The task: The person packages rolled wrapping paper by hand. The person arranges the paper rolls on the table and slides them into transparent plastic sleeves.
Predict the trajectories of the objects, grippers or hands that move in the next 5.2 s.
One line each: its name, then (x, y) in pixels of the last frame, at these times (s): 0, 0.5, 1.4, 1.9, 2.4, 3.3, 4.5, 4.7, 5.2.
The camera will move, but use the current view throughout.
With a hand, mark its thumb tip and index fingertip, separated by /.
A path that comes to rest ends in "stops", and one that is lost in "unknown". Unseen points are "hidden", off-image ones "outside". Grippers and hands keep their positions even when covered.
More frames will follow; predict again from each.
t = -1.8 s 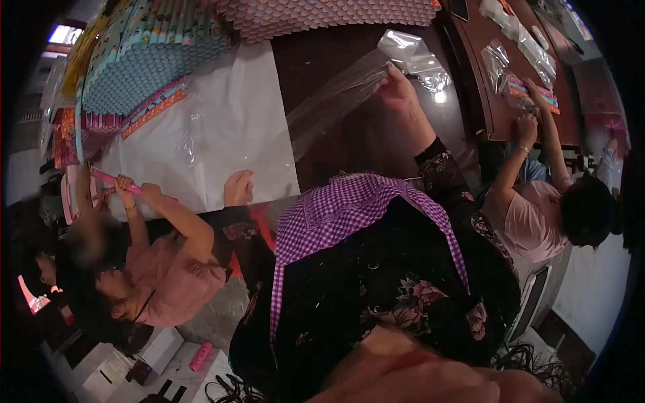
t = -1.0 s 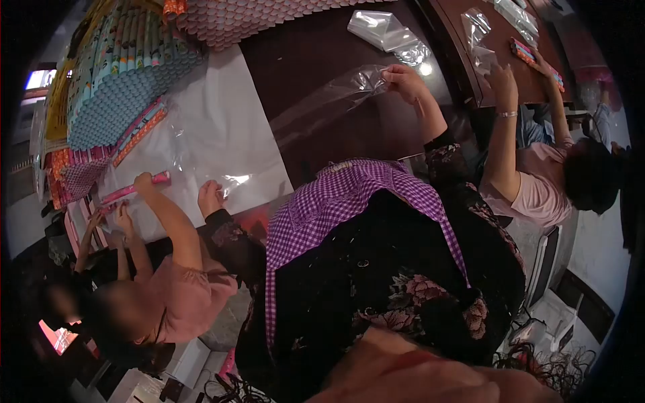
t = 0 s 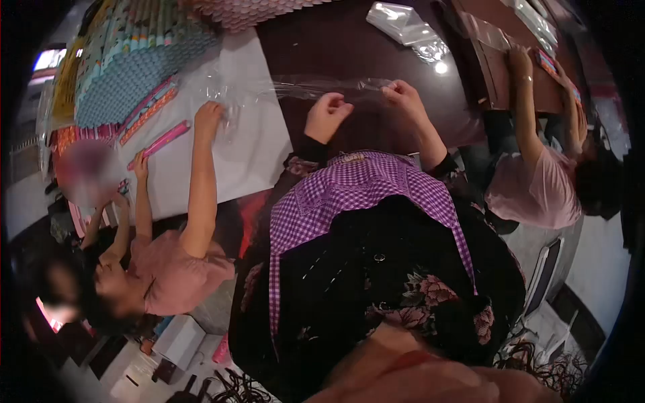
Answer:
clear plastic sleeve: (314, 89) (316, 97) (328, 82) (316, 83) (312, 84) (312, 73) stops
left hand: (347, 106)/(340, 97) (375, 113)/(368, 111) (351, 105)/(354, 117) (273, 68)/(276, 63) (258, 80)/(258, 78) (212, 43)/(214, 43) (364, 109)/(371, 102) (361, 100)/(368, 92) (306, 33)/(306, 26)
right hand: (383, 89)/(387, 92) (377, 101)/(382, 110) (393, 103)/(386, 102) (358, 101)/(354, 103) (348, 96)/(345, 94) (284, 121)/(281, 109) (299, 168)/(303, 157) (300, 160)/(300, 155) (281, 179)/(276, 175)

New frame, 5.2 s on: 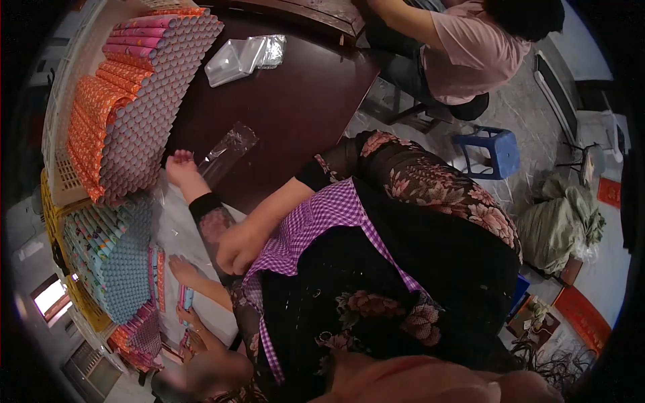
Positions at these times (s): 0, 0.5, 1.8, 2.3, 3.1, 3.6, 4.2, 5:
pink wrapping paper roll: hidden hidden (105, 68) (104, 62) (133, 77) (178, 129) (208, 187) (212, 223)
left hand: (180, 150)/(176, 146) (142, 174)/(140, 172) (249, 190)/(243, 186) (249, 189)/(243, 185) (242, 187)/(238, 185) (195, 132)/(206, 122) (206, 171)/(212, 163) (184, 217)/(192, 213)
right hand: (237, 275)/(234, 272) (215, 227)/(218, 226) (149, 89)/(149, 82) (142, 60)/(145, 57) (183, 64)/(181, 69) (273, 127)/(269, 134) (286, 165)/(282, 168) (284, 181)/(279, 172)

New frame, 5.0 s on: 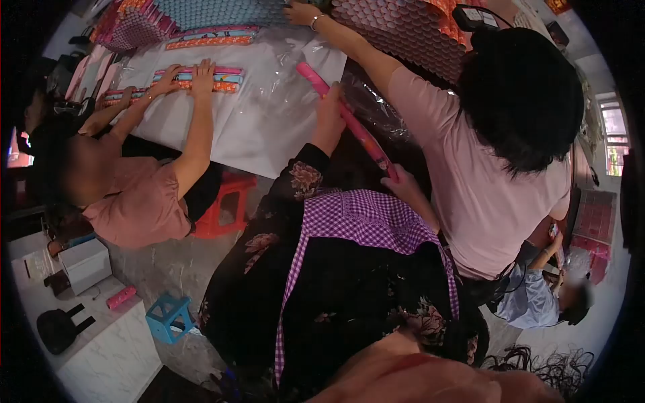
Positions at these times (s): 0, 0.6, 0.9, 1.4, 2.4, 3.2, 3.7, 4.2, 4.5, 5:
pink wrapping paper roll: (351, 121) (334, 119) (327, 118) (327, 133) (402, 157) (354, 140) (324, 116) (326, 110) (332, 113) (339, 127)
left hand: (337, 82)/(340, 90) (314, 80)/(320, 89) (299, 78)/(310, 86) (303, 101)/(309, 108) (329, 117)/(329, 116) (321, 138)/(325, 129) (312, 132)/(316, 123) (309, 129)/(316, 122) (312, 131)/(319, 124) (319, 134)/(322, 127)
right hand: (382, 183)/(384, 175) (366, 173)/(374, 163) (366, 178)/(366, 176) (358, 176)/(361, 158) (382, 165)/(382, 145) (358, 100)/(359, 85) outside outside outside (306, 12)/(299, 16)

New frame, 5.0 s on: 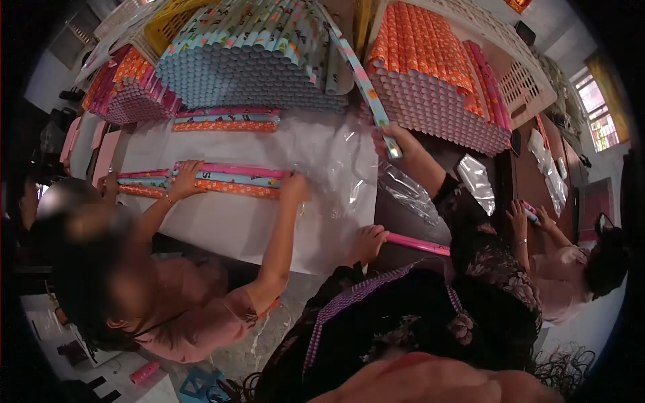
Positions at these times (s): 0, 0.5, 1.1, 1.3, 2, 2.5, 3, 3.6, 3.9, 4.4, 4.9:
pink wrapping paper roll: (418, 245) (435, 250) (433, 248) (431, 247) (434, 248) (434, 245) (436, 244) (433, 243) (437, 243) (438, 242) (447, 245)
light blue wrapping paper roll: (361, 79) (431, 232) (422, 268) (424, 265) (426, 256) (431, 255) (432, 251) (432, 250) (435, 251) (438, 250) (450, 254)
left hand: (385, 240)/(388, 233) (386, 238)/(387, 233) (379, 234)/(386, 228) (373, 233)/(383, 228) (376, 249)/(383, 231) (378, 247)/(383, 230) (381, 250)/(386, 232) (375, 238)/(370, 223) (378, 235)/(372, 222) (382, 234)/(378, 220) (393, 244)/(397, 231)
right hand: (382, 128)/(368, 128) (453, 296)/(452, 284) (458, 301)/(455, 295) (460, 291)/(457, 283) (463, 272)/(464, 263) (446, 262)/(452, 245) (414, 255)/(415, 232) (414, 253)/(415, 232) stops

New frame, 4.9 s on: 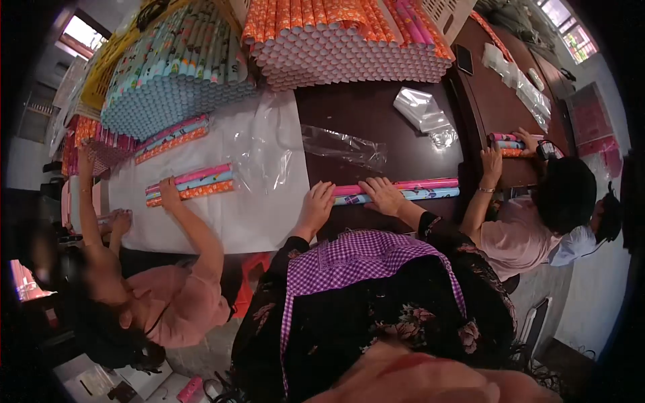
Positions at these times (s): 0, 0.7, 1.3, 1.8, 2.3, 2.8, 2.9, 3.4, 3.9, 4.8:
orange wrapping paper roll: hidden hidden hidden hidden outside outside (290, 0) (374, 89) (400, 228) (388, 209)
left hand: (334, 200)/(334, 185) (339, 201)/(334, 183) (338, 201)/(337, 185) (340, 202)/(338, 186) (338, 200)/(337, 184) (338, 202)/(338, 185) (338, 202)/(338, 186) (338, 201)/(338, 185) (336, 201)/(337, 186) (345, 214)/(336, 186)

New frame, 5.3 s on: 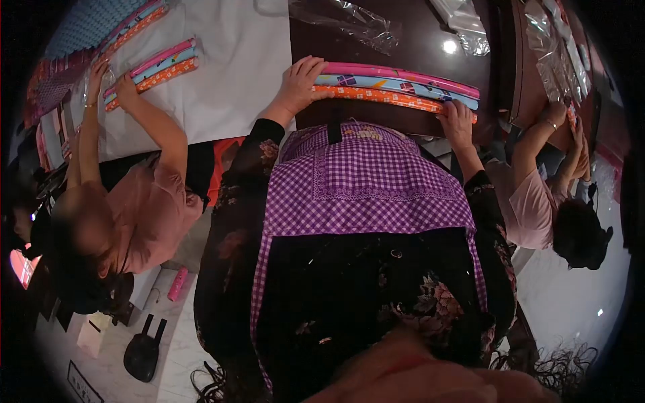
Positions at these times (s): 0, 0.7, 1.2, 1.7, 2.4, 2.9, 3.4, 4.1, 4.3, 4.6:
left hand: (332, 94)/(326, 62) (327, 83)/(319, 58) (309, 76)/(301, 74) (313, 82)/(302, 69) (308, 68)/(308, 78) (311, 72)/(309, 81) (310, 72)/(302, 74) (326, 71)/(324, 60) (328, 71)/(325, 60) (367, 48)/(352, 30)
right hand: (439, 115)/(445, 99) (348, 100)/(335, 63) (349, 96)/(336, 62) (350, 97)/(337, 61) (351, 96)/(338, 61) (351, 97)/(338, 60) (349, 96)/(337, 61) (344, 95)/(332, 60) (345, 92)/(333, 60) (344, 91)/(340, 68)

